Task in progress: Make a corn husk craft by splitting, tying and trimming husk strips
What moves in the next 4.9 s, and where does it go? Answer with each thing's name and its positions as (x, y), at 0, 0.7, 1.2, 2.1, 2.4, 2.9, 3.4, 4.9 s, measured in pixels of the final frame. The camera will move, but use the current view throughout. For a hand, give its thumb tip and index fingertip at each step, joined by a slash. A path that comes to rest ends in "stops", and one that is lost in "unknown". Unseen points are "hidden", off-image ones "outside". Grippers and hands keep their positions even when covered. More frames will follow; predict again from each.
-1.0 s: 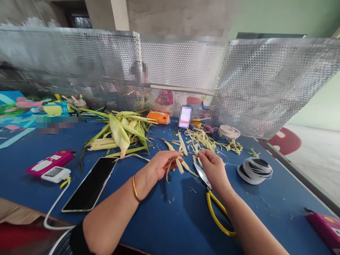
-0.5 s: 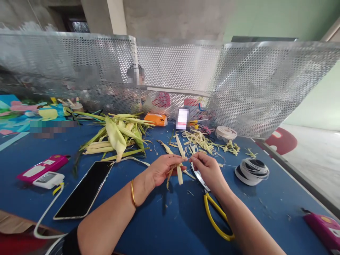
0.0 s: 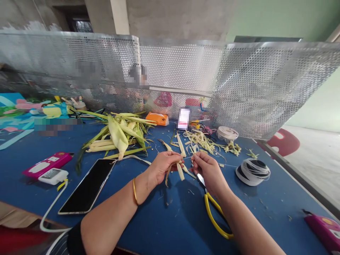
small tied corn husk figure: (178, 166) (183, 177) (186, 175) (186, 175) (183, 164) (177, 163) (187, 169) (184, 165)
left hand: (184, 159)/(181, 158) (192, 176)/(187, 172) (197, 176)/(191, 167) (194, 177)/(195, 168) (189, 162)/(186, 155) (178, 161)/(179, 152) (192, 171)/(190, 150) (193, 167)/(188, 163)
right hand: (193, 154)/(193, 161) (189, 162)/(190, 169) (188, 164)/(190, 169) (186, 162)/(190, 170) (185, 163)/(189, 169) (184, 167)/(182, 173) (187, 167)/(191, 172) (188, 158)/(188, 164)

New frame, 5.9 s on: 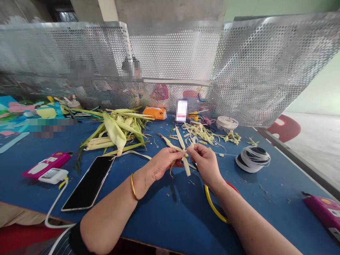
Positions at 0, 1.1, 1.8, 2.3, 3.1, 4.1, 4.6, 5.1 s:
small tied corn husk figure: (183, 157) (183, 158) (181, 153) (186, 158) (177, 151) (188, 158) (178, 148) (181, 151)
left hand: (190, 153)/(188, 157) (189, 154)/(187, 160) (182, 148)/(182, 152) (187, 159)/(185, 163) (181, 146)/(180, 151) (192, 159)/(191, 164) (179, 145)/(179, 148) (183, 150)/(183, 154)
right hand: (188, 148)/(189, 154) (189, 153)/(193, 157) (186, 152)/(188, 158) (193, 151)/(193, 156) (187, 157)/(183, 162) (191, 148)/(195, 154) (187, 155)/(186, 161) (187, 155)/(187, 162)

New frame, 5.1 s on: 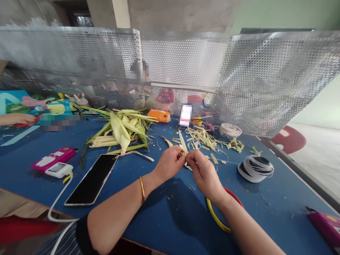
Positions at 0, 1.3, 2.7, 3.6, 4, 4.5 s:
small tied corn husk figure: (184, 154) (178, 191) (179, 191) (179, 188) (179, 187) (178, 184)
left hand: (186, 154)/(186, 158) (171, 179)/(171, 183) (186, 178)/(181, 179) (182, 175)/(179, 174) (180, 176)/(179, 174) (175, 171)/(178, 173)
right hand: (190, 159)/(190, 166) (183, 177)/(182, 181) (188, 158)/(186, 156) (184, 178)/(186, 182) (181, 175)/(177, 170) (182, 174)/(179, 172)

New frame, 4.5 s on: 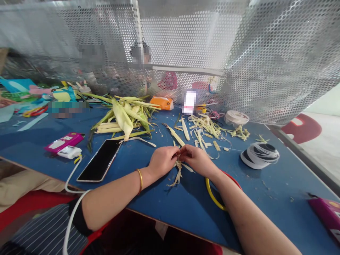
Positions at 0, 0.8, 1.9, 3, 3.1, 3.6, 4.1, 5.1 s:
left hand: (176, 156)/(178, 158) (176, 155)/(178, 157) (172, 155)/(172, 159) (170, 152)/(171, 156) (173, 151)/(172, 154) (177, 152)/(175, 154) (175, 154)/(174, 155) (180, 159)/(180, 162)
right hand: (182, 158)/(179, 156) (181, 156)/(181, 157) (185, 150)/(187, 151) (180, 150)/(184, 154) (180, 151)/(184, 154) (179, 153)/(184, 156) (182, 155)/(184, 158) (182, 152)/(182, 155)

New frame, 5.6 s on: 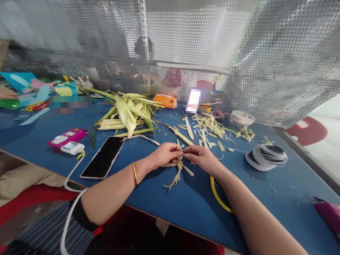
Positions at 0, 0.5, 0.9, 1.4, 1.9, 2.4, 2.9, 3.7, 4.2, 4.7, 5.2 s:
small tied corn husk figure: (179, 166) (179, 165) (179, 164) (178, 162) (178, 162) (179, 162) (178, 161) (180, 158) (177, 157) (179, 159) (178, 160)
left hand: (186, 154)/(182, 156) (186, 154)/(182, 154) (184, 152)/(181, 152) (181, 155)/(180, 154) (177, 152)/(180, 152) (176, 152)/(180, 153) (176, 151)/(179, 153) (178, 149)/(180, 152) (173, 146)/(171, 148) (180, 146)/(176, 148) (178, 149)/(177, 151)
right hand: (184, 155)/(183, 155) (180, 158)/(182, 158) (183, 155)/(186, 158) (183, 154)/(180, 149) (185, 154)/(182, 151) (184, 156)/(183, 151) (185, 155)/(183, 150) (185, 152)/(184, 155) (193, 161)/(190, 164) (183, 153)/(185, 156) (182, 154)/(184, 157)

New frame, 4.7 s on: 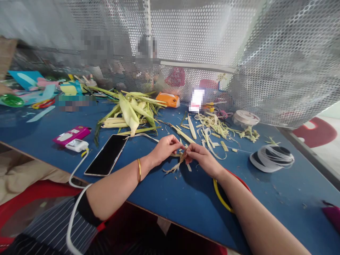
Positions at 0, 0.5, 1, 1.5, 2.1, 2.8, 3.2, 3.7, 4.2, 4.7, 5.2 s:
small tied corn husk figure: (182, 158) (180, 160) (182, 159) (197, 141) (193, 147) (190, 146) (185, 141) (180, 136) (179, 135) (175, 129) (180, 135)
scissors with yellow and red handles: (216, 182) (216, 182) (216, 182) (216, 182) (216, 182) (216, 182) (216, 182) (218, 172) (241, 162) (201, 148) (203, 149)
left hand: (183, 145)/(179, 147) (181, 148)/(179, 150) (188, 144)/(187, 143) (200, 135)/(199, 143) (198, 139)/(198, 146) (195, 145)/(194, 147) (191, 140)/(189, 144) (182, 136)/(181, 139) (181, 134)/(181, 137) (176, 128)/(176, 132) (182, 132)/(182, 135)
right hand: (186, 153)/(188, 156) (185, 153)/(187, 156) (185, 152)/(185, 155) (212, 130)/(208, 135) (205, 138)/(203, 144) (201, 137)/(199, 143) (206, 134)/(207, 139) (232, 190)/(222, 171) (240, 168)/(227, 165) (207, 149)/(193, 156) (203, 150)/(192, 157)

